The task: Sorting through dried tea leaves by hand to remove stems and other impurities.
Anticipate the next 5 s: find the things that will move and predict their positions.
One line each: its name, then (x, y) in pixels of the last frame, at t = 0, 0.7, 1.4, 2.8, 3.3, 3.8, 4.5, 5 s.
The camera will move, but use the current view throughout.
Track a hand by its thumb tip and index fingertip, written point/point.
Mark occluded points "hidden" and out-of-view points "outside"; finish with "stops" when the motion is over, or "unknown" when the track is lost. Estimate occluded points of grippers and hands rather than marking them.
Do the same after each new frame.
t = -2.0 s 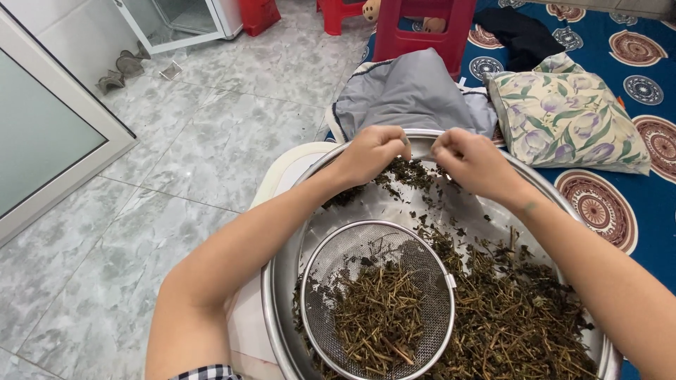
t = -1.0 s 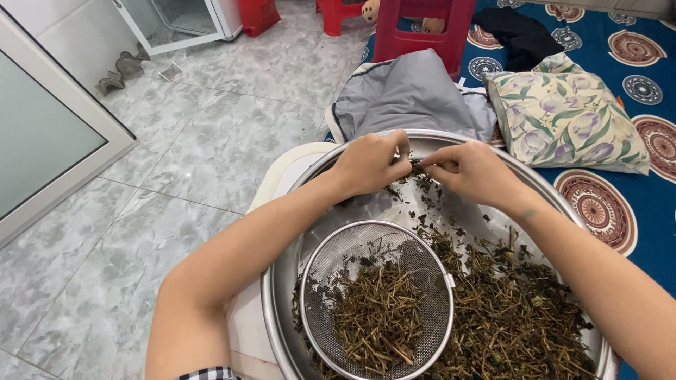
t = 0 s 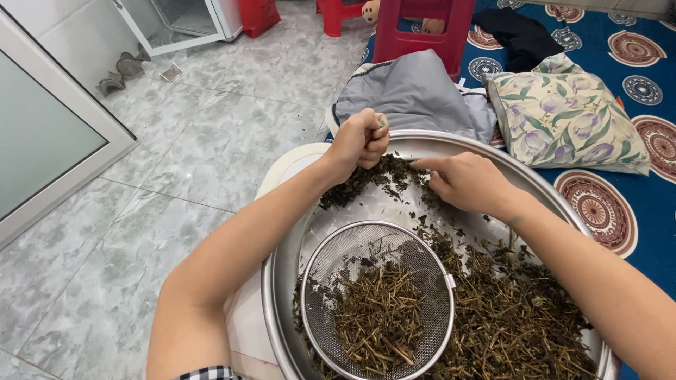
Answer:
small clump of dried tea leaves: (399, 169) (400, 173) (407, 175) (410, 176) (400, 173) (399, 173) (424, 188) (426, 186)
left hand: (380, 125)/(375, 131) (382, 135)/(378, 142) (382, 138)/(379, 146) (405, 155)/(402, 152) (377, 121)/(370, 128) (387, 115)/(370, 135) (407, 177)/(413, 175) (401, 177)/(400, 182)
right hand: (435, 176)/(415, 168) (428, 180)/(412, 170) (437, 169)/(425, 167) (433, 177)/(422, 173) (428, 183)/(407, 177) (428, 183)/(410, 180) (438, 178)/(424, 178) (442, 170)/(430, 171)

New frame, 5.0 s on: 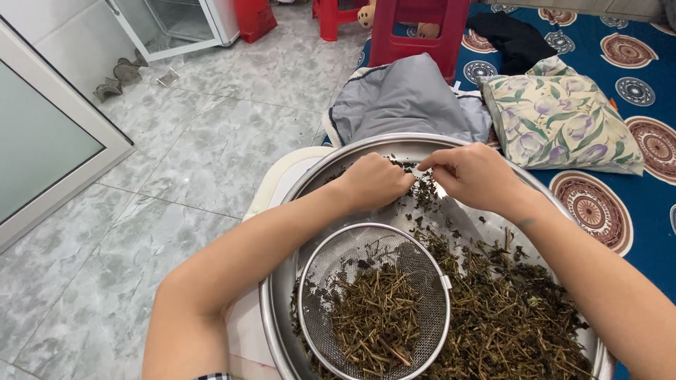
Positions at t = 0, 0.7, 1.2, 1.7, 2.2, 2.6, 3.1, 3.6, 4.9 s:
small clump of dried tea leaves: (421, 187) (393, 176) (394, 176) (396, 181) (408, 181) (412, 183) (413, 184) (403, 180) (451, 179)
left hand: (397, 179)/(396, 183) (373, 130)/(375, 135) (383, 143)/(391, 154) (391, 150)/(398, 163) (390, 172)/(393, 172) (387, 170)/(391, 166) (390, 172)/(392, 172) (384, 150)/(384, 151) (390, 171)/(388, 169)
right hand: (437, 171)/(426, 172) (421, 181)/(402, 167) (423, 178)/(404, 164) (421, 181)/(398, 174) (429, 172)/(415, 165) (433, 167)/(421, 160) (434, 168)/(419, 160) (429, 174)/(409, 164) (456, 146)/(441, 137)

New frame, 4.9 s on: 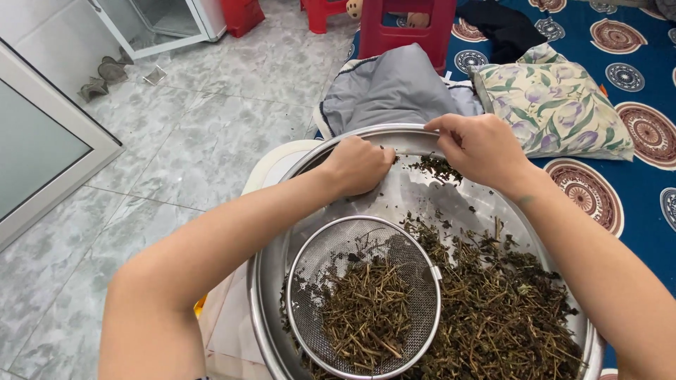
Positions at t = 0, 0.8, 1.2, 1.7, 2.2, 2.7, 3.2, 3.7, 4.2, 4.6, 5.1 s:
small clump of dried tea leaves: (435, 167) (435, 167) (403, 161) (416, 162) (413, 161) (405, 160) (417, 160) (413, 160) (404, 162) (415, 159) (405, 161)
left hand: (380, 162)/(377, 161) (399, 159)/(412, 148) (385, 154)/(392, 147) (394, 170)/(402, 165) (397, 166)/(397, 166) (390, 124)/(391, 132) (408, 154)/(413, 158) (399, 161)/(401, 161) (396, 148)/(399, 150) (402, 166)/(402, 165) (411, 145)/(403, 141)
right hand: (444, 134)/(429, 126) (447, 135)/(434, 129) (427, 163)/(417, 162) (431, 159)/(424, 161) (431, 169)/(434, 170) (468, 114)/(462, 119) (431, 152)/(418, 153) (431, 161)/(420, 158) (415, 169)/(420, 165) (426, 152)/(427, 148) (434, 168)/(427, 167)

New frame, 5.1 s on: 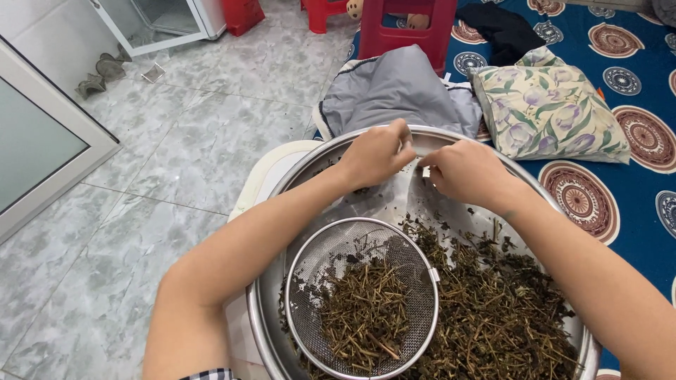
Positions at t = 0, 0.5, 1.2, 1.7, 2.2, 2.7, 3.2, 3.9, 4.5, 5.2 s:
left hand: (412, 147)/(404, 142) (382, 129)/(385, 129) (385, 166)/(382, 166) (390, 168)/(387, 172) (376, 165)/(374, 164) (380, 167)/(381, 168) (389, 173)/(392, 174) (375, 129)/(375, 137) (379, 130)/(373, 137) (411, 130)/(392, 154)
right hand: (435, 170)/(428, 169) (428, 182)/(429, 183) (425, 198)/(429, 198) (449, 126)/(452, 135) (470, 122)/(462, 122) (473, 123)/(464, 124) (464, 127)/(456, 128) (442, 183)/(436, 185) (427, 192)/(426, 194) (446, 151)/(437, 160)

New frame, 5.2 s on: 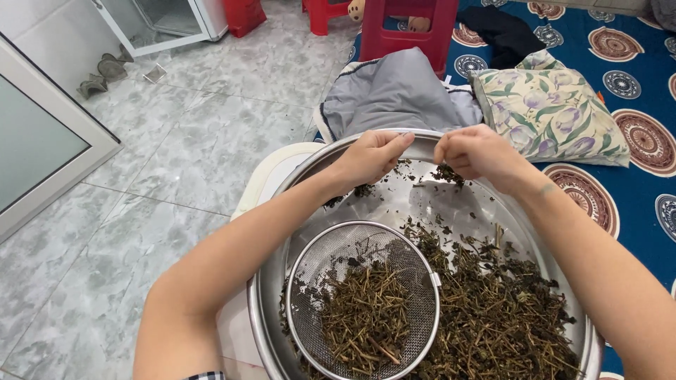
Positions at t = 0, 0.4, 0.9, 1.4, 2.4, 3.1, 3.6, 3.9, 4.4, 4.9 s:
left hand: (412, 133)/(393, 157) (393, 118)/(377, 145) (392, 109)/(379, 141) (419, 182)/(408, 162) (387, 170)/(404, 164) (394, 169)/(393, 169) (390, 166)/(393, 165) (393, 163)/(388, 161) (389, 158)/(385, 155) (400, 174)/(401, 172)
right hand: (447, 154)/(438, 163) (428, 188)/(423, 186) (457, 127)/(458, 138) (445, 115)/(452, 155) (425, 175)/(423, 171) (416, 172)/(414, 168) (413, 170)/(422, 163) (424, 166)/(424, 161) (426, 168)/(423, 164) (428, 168)/(432, 169)

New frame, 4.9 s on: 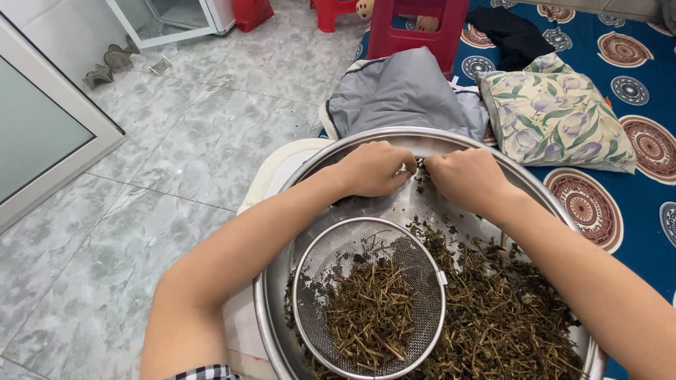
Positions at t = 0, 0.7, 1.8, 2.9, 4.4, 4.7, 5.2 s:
left hand: (408, 173)/(409, 171) (419, 155)/(415, 146) (396, 165)/(403, 162) (409, 162)/(425, 152) (409, 159)/(408, 154) (409, 161)/(409, 158) (405, 174)/(402, 175)
right hand: (436, 167)/(440, 168) (439, 144)/(431, 147) (428, 170)/(425, 164) (432, 151)/(433, 143) (436, 176)/(442, 173) (448, 140)/(447, 148) (474, 130)/(466, 134)

